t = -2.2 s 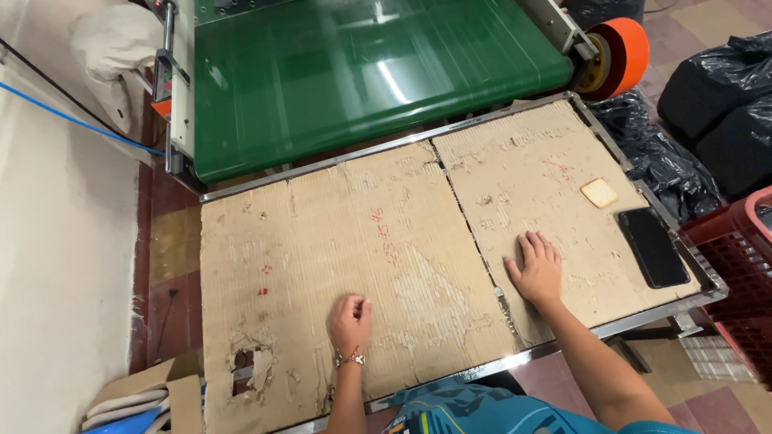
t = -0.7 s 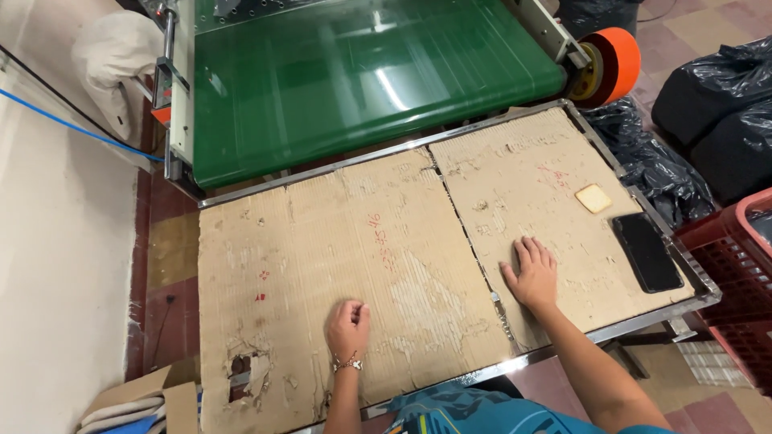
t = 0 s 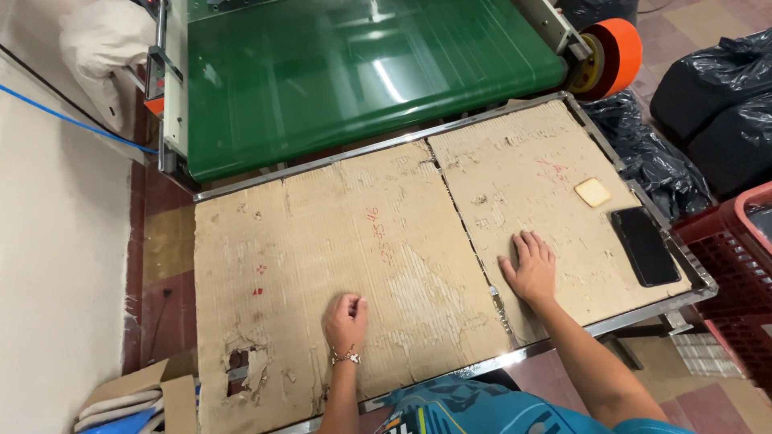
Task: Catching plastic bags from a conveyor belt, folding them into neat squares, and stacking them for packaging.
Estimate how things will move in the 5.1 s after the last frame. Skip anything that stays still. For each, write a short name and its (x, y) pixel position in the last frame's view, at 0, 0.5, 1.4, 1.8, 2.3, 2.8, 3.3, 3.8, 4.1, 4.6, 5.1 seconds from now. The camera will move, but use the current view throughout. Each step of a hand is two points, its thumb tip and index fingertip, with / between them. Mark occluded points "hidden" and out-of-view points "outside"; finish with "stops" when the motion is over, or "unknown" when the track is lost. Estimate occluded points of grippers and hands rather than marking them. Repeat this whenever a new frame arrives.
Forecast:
stack of dark gray plastic bags: hidden hidden (288, 33) (296, 93) (315, 236) (321, 302) (322, 301) (328, 291) (332, 286) (329, 273) (326, 280)
stack of dark gray plastic bags: hidden hidden (433, 7) (457, 45) (466, 266) stops
left hand: (361, 300)/(361, 306) (325, 211)/(343, 213) (311, 151)/(329, 156) (302, 170)/(305, 183) (352, 343)/(366, 356) (290, 419)/(270, 423) (265, 393)/(256, 401) (262, 383)/(242, 394) (284, 387)/(276, 391) (292, 400)/(282, 398) (339, 423)/(303, 394)
right hand: (501, 257)/(515, 235) (497, 181)/(484, 181) (473, 120)/(457, 126) (467, 127)/(466, 135) (482, 281)/(459, 288) (418, 371)/(417, 339) (400, 379)/(402, 353) (403, 336)/(422, 314) (431, 319)/(443, 309) (427, 327)/(454, 312) (426, 335)/(436, 294)

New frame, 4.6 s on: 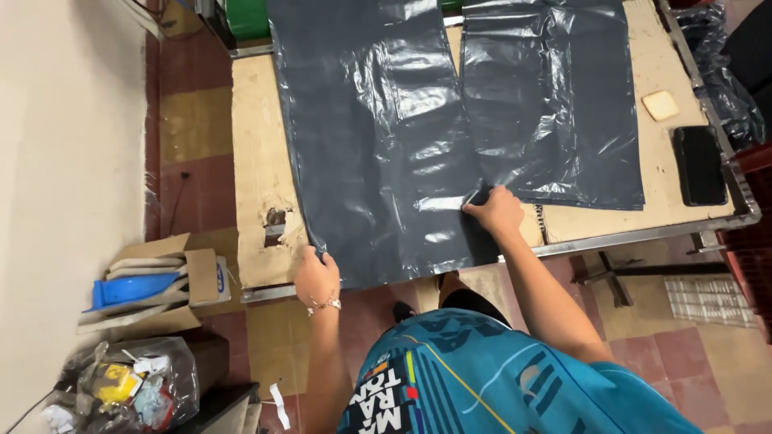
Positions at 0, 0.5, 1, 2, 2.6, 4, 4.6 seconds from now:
stack of dark gray plastic bags: (380, 133) (380, 135) (381, 125) (416, 198) (371, 132) (379, 157) (383, 167)
left hand: (325, 256)/(315, 254) (372, 275)/(340, 247) (357, 265)/(348, 240) (365, 354)/(338, 346) (289, 115)/(279, 124) (381, 146)/(359, 120) (356, 246)/(343, 248)
right hand: (463, 208)/(492, 199) (464, 211)/(479, 176) (469, 161)/(475, 140) (611, 247)/(592, 242) (412, 46)/(423, 41) (384, 139)/(375, 119) (384, 256)/(369, 211)

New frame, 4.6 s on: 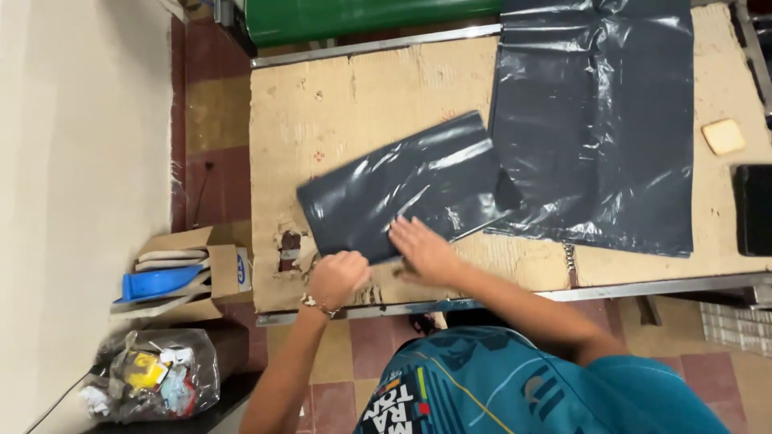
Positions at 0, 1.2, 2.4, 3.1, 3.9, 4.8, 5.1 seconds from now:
stack of dark gray plastic bags: (404, 189) (365, 224) stops
stack of dark gray plastic bags: (594, 121) (607, 94) (647, 150) (580, 122) (591, 163) (603, 173) (627, 199)
left hand: (372, 270)/(359, 272) (529, 251)/(534, 199) (526, 79)/(517, 60) (487, 88)/(474, 91) (458, 98)/(480, 115) (532, 253)/(524, 246) (598, 157)/(580, 196)
right hand: (401, 281)/(387, 234) (648, 205)/(674, 214) outside (644, 43)/(679, 31) (698, 153)/(699, 152) (546, 245)/(544, 203) (638, 269)/(585, 246)

